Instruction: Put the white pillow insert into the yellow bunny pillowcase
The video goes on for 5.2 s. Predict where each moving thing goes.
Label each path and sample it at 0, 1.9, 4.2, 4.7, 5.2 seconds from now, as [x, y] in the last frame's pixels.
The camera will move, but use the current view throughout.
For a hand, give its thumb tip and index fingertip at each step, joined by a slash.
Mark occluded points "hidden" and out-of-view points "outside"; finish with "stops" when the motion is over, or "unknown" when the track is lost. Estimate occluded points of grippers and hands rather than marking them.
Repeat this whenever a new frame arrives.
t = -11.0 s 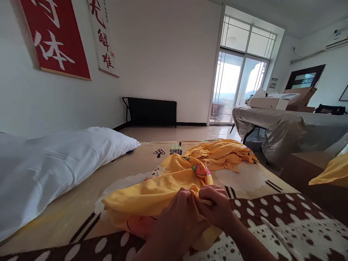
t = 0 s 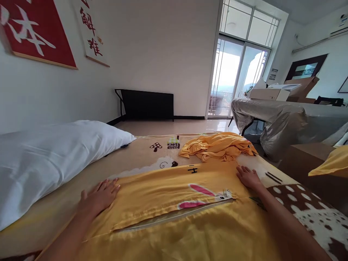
yellow bunny pillowcase: [177, 214] [171, 233] [167, 253] outside [178, 235]
right hand: [239, 173]/[238, 168] [233, 179]/[231, 173] outside [189, 213]/[184, 196] [229, 179]/[229, 173]

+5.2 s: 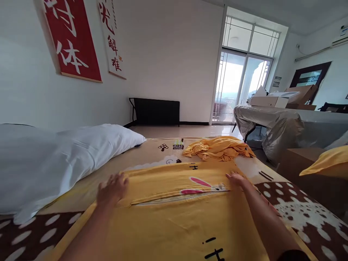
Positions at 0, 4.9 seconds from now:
yellow bunny pillowcase: [179, 214] [131, 221]
white pillow insert: [65, 158] [207, 178]
left hand: [127, 180]/[127, 175] [166, 183]/[169, 175]
right hand: [224, 174]/[225, 170] [224, 116]/[223, 119]

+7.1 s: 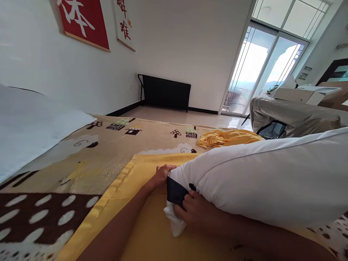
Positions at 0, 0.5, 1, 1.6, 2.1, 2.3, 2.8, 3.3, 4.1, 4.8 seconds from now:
white pillow insert: [261, 181] [267, 157] [231, 184] [226, 186] [225, 190] [225, 190] [227, 194] [226, 191] [225, 184] [222, 185]
left hand: [175, 174]/[182, 172] [194, 176]/[202, 163] unknown
right hand: [183, 209]/[179, 209] [218, 165]/[212, 165] [203, 157]/[200, 160] [193, 155]/[186, 148] [193, 165]/[185, 148] [187, 173]/[188, 161] [181, 167]/[182, 173] [184, 153]/[181, 150] [210, 130]/[208, 132] [211, 134]/[211, 135]

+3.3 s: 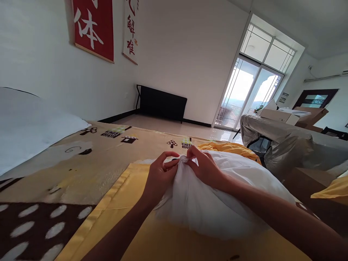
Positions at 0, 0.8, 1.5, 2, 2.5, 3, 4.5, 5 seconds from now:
white pillow insert: [223, 194] [222, 189] [219, 190] [215, 194] [210, 192] [212, 190] [239, 179] [237, 178]
left hand: [185, 163]/[178, 158] [175, 183]/[165, 186] [158, 184]/[150, 188] [181, 177]/[175, 155] [179, 163]/[173, 173] unknown
right hand: [187, 161]/[185, 158] [210, 142]/[208, 144] [210, 145]/[210, 146] [184, 159]/[182, 163] [212, 169]/[210, 173] [221, 176]/[220, 182] [220, 145]/[221, 153] [217, 148]/[219, 155]

